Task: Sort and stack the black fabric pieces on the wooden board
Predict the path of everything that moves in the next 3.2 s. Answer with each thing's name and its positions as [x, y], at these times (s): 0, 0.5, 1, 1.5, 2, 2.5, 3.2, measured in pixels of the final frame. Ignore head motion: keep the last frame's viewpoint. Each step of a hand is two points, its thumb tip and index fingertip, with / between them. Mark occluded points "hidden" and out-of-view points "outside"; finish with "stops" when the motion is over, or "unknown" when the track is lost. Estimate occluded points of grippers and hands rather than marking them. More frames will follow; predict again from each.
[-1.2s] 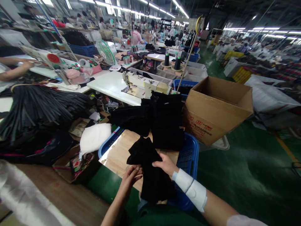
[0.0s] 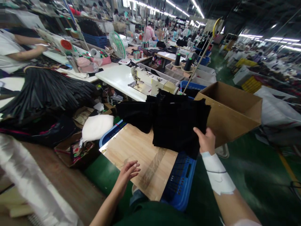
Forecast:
stack of black fabric pieces: [181, 126] [168, 129] stops
left hand: [137, 164]/[137, 162] [138, 168]/[137, 167] [145, 166]/[144, 165] [143, 168]/[143, 167] [143, 165]/[142, 163] [192, 170]/[180, 166] [257, 124]/[257, 120]
right hand: [191, 130]/[193, 130] [169, 142]/[165, 134] [169, 133]/[165, 132] [166, 143]/[165, 133] [182, 154]/[181, 146] [245, 116]/[245, 114] [254, 125]/[252, 126]

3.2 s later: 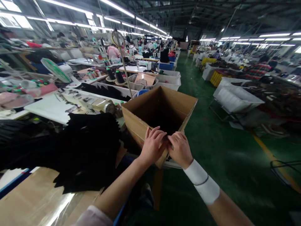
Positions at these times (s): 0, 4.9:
left hand: [166, 141]/[167, 136] outside/[79, 212]
right hand: [168, 142]/[166, 143] [55, 136]/[72, 137]

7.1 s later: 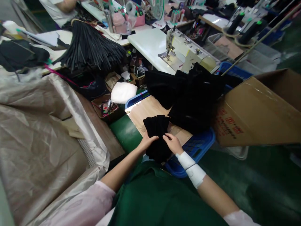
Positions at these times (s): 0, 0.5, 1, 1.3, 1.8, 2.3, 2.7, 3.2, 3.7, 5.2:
right hand: [163, 137]/[162, 135] [169, 137]/[168, 132] [159, 137]/[161, 136] [167, 137]/[166, 135] [169, 138]/[165, 137] [165, 135]/[164, 134] [168, 136]/[167, 130] [160, 136]/[161, 135] [165, 135]/[163, 136] [160, 136]/[162, 136]

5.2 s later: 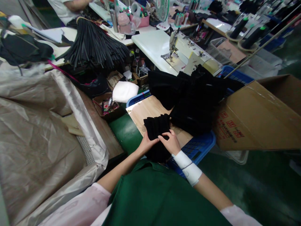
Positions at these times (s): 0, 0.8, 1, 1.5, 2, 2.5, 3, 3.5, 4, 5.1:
left hand: [160, 138]/[153, 128] [155, 140]/[152, 130] [156, 140]/[153, 130] [155, 140]/[153, 131] [156, 140]/[153, 131] [158, 139]/[154, 130] [157, 141]/[153, 131] [155, 142]/[152, 132] [158, 141]/[153, 130] [158, 141]/[153, 130]
right hand: [160, 136]/[162, 136] [169, 136]/[167, 133] [164, 137]/[162, 136] [161, 138]/[161, 135] [164, 136]/[163, 135] [159, 138]/[160, 137] [163, 137]/[162, 137] [165, 138]/[165, 136] [158, 139]/[160, 138] [159, 138]/[162, 140]

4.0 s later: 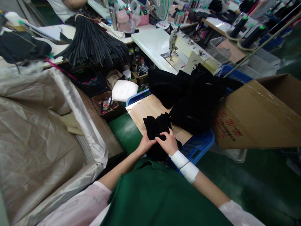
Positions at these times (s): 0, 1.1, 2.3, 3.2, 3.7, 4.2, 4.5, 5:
bundle of black fabric pieces: [158, 134] [158, 135] [157, 135] [157, 136] [158, 133] [156, 136] [156, 135] [140, 132]
left hand: [158, 139]/[153, 129] [158, 139]/[153, 129] [151, 140]/[151, 131] [151, 140]/[152, 133] [158, 137]/[154, 130] [152, 137]/[149, 129] [152, 136]/[149, 129] [139, 129]/[136, 126]
right hand: [158, 138]/[160, 136] [159, 137]/[162, 139] [165, 138]/[160, 136] [160, 137]/[159, 136] [156, 137]/[159, 136] [161, 135]/[165, 127] [161, 133]/[165, 129] [202, 132]/[193, 129]

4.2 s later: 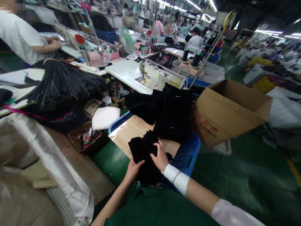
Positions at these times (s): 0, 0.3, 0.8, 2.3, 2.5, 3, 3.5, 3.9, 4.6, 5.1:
bundle of black fabric pieces: [147, 157] [147, 156] [129, 158] [147, 155] stops
stack of black fabric pieces: hidden hidden [180, 153] [175, 125] stops
left hand: [143, 160]/[139, 152] [143, 159]/[139, 152] [127, 156]/[124, 153] [146, 152]/[146, 151] [146, 152]/[146, 152] [143, 153]/[145, 152] [148, 156]/[146, 152] [149, 156]/[146, 152] [150, 156]/[146, 151] [146, 159]/[144, 154]
right hand: [152, 154]/[154, 144] [152, 152]/[154, 146] [184, 141]/[177, 139] [147, 157]/[150, 151] [147, 158]/[149, 151] [155, 154]/[151, 143] [154, 153]/[153, 149] [151, 153]/[149, 154] [149, 153]/[150, 154] [156, 153]/[152, 154]

